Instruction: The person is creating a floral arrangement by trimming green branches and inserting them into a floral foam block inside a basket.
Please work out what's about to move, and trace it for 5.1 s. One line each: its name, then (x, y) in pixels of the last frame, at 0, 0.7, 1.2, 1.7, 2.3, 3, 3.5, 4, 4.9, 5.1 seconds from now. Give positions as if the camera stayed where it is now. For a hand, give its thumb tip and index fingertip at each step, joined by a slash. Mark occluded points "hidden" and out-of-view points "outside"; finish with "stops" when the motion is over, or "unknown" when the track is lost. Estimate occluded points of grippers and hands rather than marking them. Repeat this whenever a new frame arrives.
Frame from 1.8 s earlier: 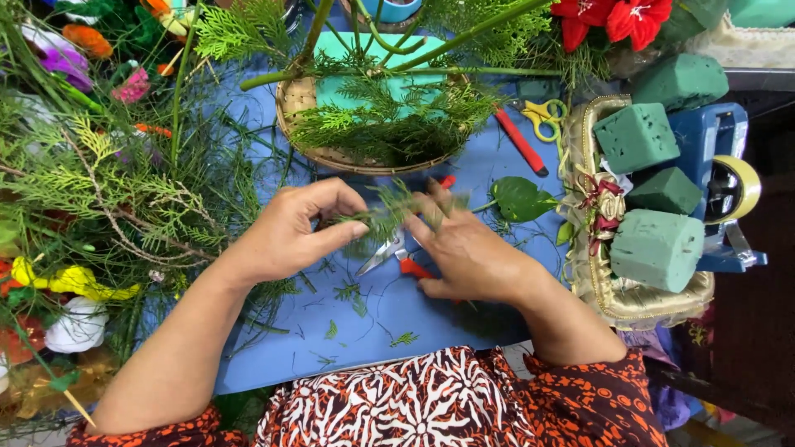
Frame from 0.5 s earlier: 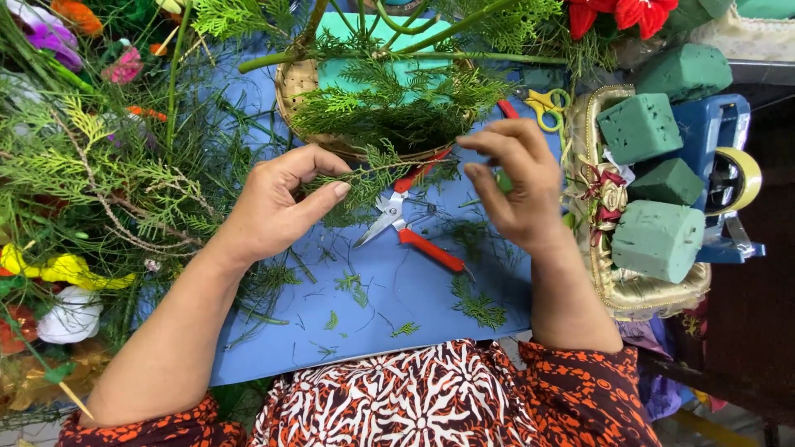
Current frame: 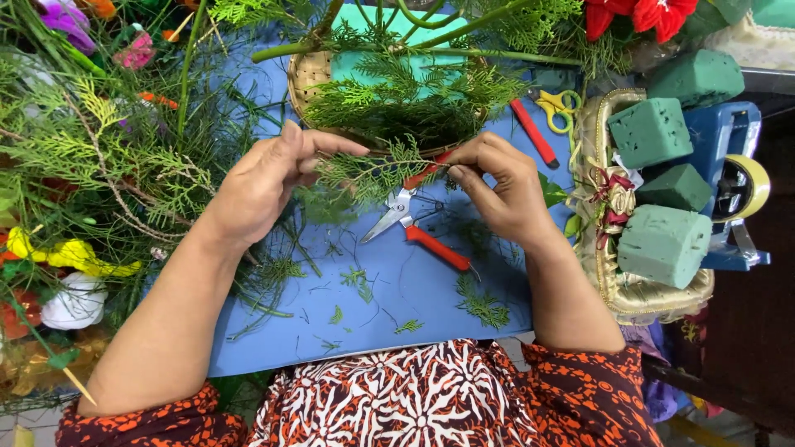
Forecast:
green cypress sprig: (383, 168) (379, 171) (385, 155) (400, 132) (394, 151) (396, 43) (394, 46) (391, 48) (386, 20) (384, 25)
left hand: (290, 125)/(354, 146) (343, 172)/(356, 164) (304, 141)/(343, 142) (339, 173)/(363, 162) (337, 162)/(339, 160) (322, 40)/(304, 50) (316, 38)/(311, 27) (326, 60)/(290, 74) (298, 52)/(238, 60) (300, 58)/(242, 64)
right hand: (454, 161)/(443, 163) (442, 176)/(434, 176) (459, 157)/(453, 152) (472, 144)/(466, 141) (489, 144)/(483, 140) (500, 42)/(499, 39) (479, 42)/(480, 44) (471, 42)/(473, 46) (465, 97)/(462, 97) (462, 108)/(461, 112)

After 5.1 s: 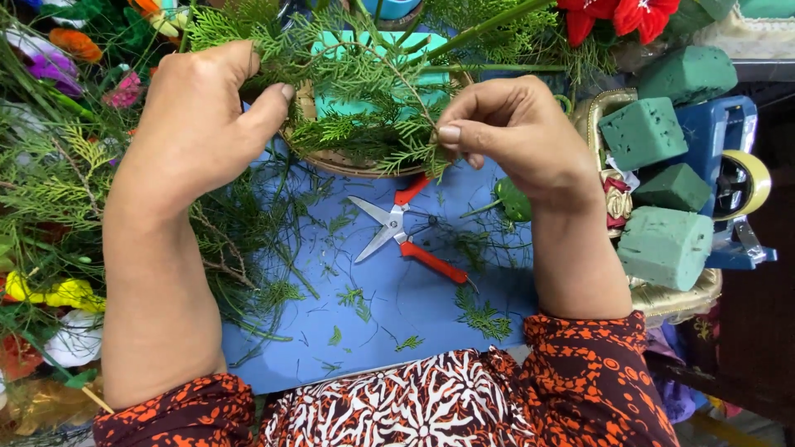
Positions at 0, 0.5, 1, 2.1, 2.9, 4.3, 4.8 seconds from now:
green cypress sprig: (358, 57) (354, 60) (372, 63) (366, 81) (370, 81) (368, 74) (366, 74)
left hand: (281, 92)/(223, 104) (286, 93)/(235, 111) (310, 79)/(299, 61) (326, 107)/(311, 86) (324, 106)/(311, 95) (319, 90)/(298, 96) (316, 82)/(302, 77)
right hand: (441, 133)/(440, 137) (436, 135)/(438, 135) (459, 65)/(457, 71) (440, 76)/(440, 74) stops

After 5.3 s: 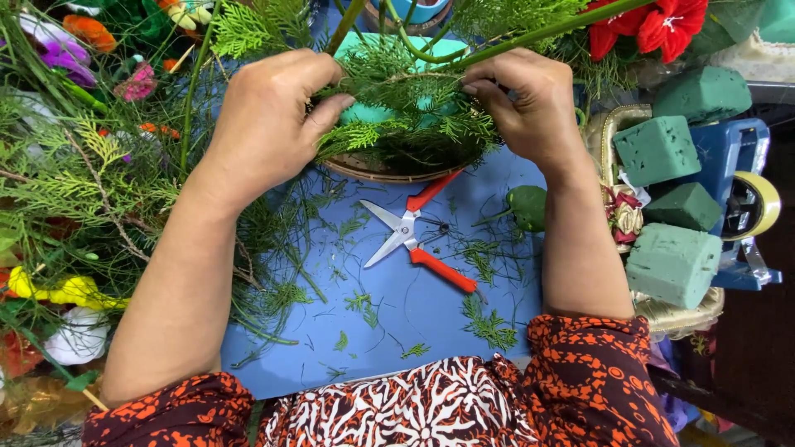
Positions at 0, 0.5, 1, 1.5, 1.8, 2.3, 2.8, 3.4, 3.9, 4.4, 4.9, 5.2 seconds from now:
left hand: (351, 98)/(336, 88) (351, 89)/(334, 82) (349, 94)/(325, 98) (348, 87)/(322, 94) (367, 97)/(309, 109) (360, 78)/(335, 100) (357, 83)/(308, 109) (355, 93)/(336, 96) (354, 92)/(323, 103) (355, 95)/(339, 84) (357, 95)/(322, 106) (358, 97)/(326, 109)
right hand: (469, 80)/(465, 84) (467, 74)/(468, 75) (467, 86)/(463, 88) (473, 78)/(469, 82) (474, 77)/(472, 77) (475, 74)/(481, 63) (450, 90)/(453, 83) (437, 92)/(443, 90) (450, 90)/(455, 86) (443, 91)/(448, 95) (438, 97)/(444, 97) (432, 97)/(441, 99)

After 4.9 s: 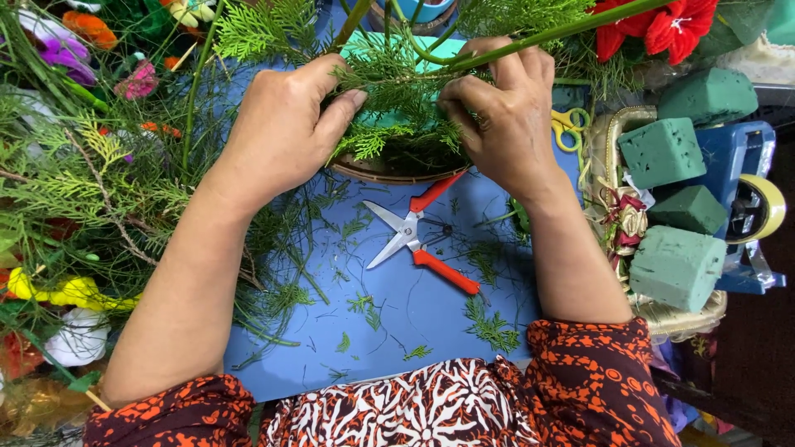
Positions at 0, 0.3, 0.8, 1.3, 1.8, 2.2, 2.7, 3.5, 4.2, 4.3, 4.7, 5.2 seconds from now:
left hand: (361, 95)/(326, 106) (362, 97)/(330, 109) (359, 95)/(331, 106) (355, 95)/(345, 105) (352, 89)/(309, 105) (351, 91)/(345, 86) (348, 89)/(342, 85) (349, 92)/(326, 99) (347, 98)/(330, 95) stops
right hand: (443, 97)/(449, 98) (437, 98)/(445, 100) (444, 105)/(448, 88) (482, 92)/(488, 58) (473, 72)/(471, 72) (467, 82)/(465, 80) (470, 81)/(465, 78) (479, 78)/(469, 80) (481, 79)/(466, 81) (475, 80)/(466, 80) stops

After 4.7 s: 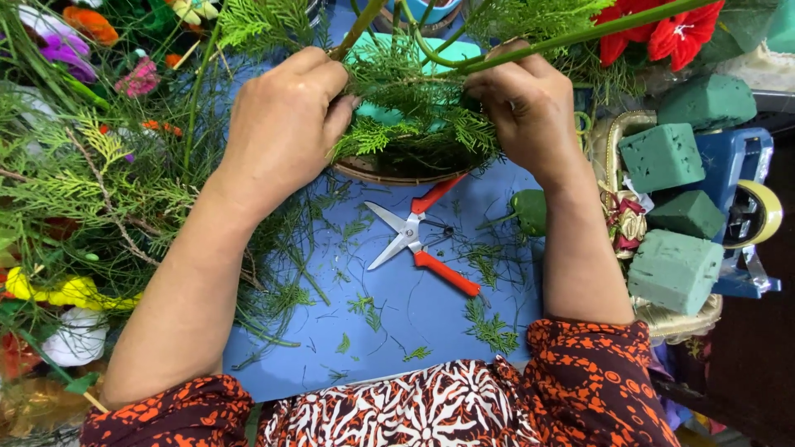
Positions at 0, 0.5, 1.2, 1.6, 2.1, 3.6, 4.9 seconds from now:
left hand: (351, 100)/(335, 96) (353, 101)/(337, 95) (350, 100)/(338, 94) (350, 102)/(340, 95) (352, 100)/(340, 93) (336, 98)/(331, 87) (342, 116)/(323, 116)
right hand: (479, 84)/(471, 81) (477, 86)/(470, 83) (476, 87)/(472, 86) (469, 86)/(467, 84) (471, 87)/(467, 84) (465, 90)/(465, 83) (462, 93)/(458, 91)

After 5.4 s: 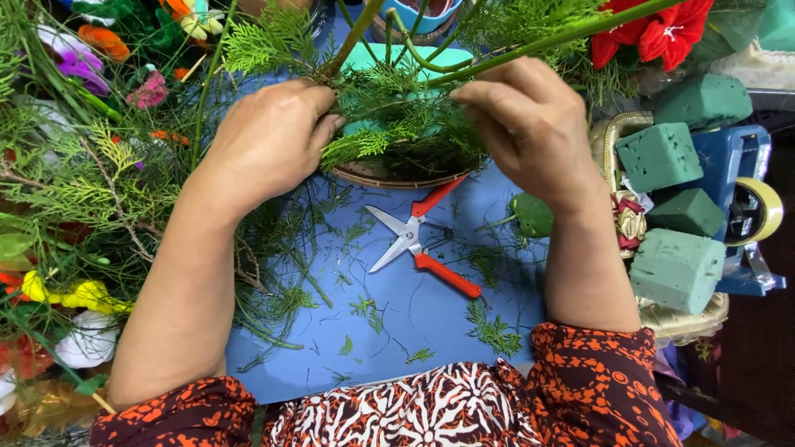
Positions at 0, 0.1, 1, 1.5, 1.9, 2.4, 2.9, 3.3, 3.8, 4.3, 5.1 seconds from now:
left hand: (335, 120)/(313, 128) (335, 119)/(319, 126) (331, 107)/(323, 97) (383, 135)/(384, 107) (381, 143)/(386, 110) (381, 152)/(385, 109) (391, 159)/(387, 99) (388, 160)/(384, 101) (389, 154)/(383, 87) (372, 149)/(380, 81) (365, 140)/(375, 83)
right hand: (469, 101)/(459, 89) (445, 114)/(440, 95) (448, 119)/(416, 94) (437, 120)/(417, 94) (431, 134)/(415, 100) (421, 135)/(418, 79) (425, 126)/(413, 83) (425, 123)/(417, 84) (420, 132)/(418, 87) (488, 108)/(478, 90) (474, 113)/(449, 96)

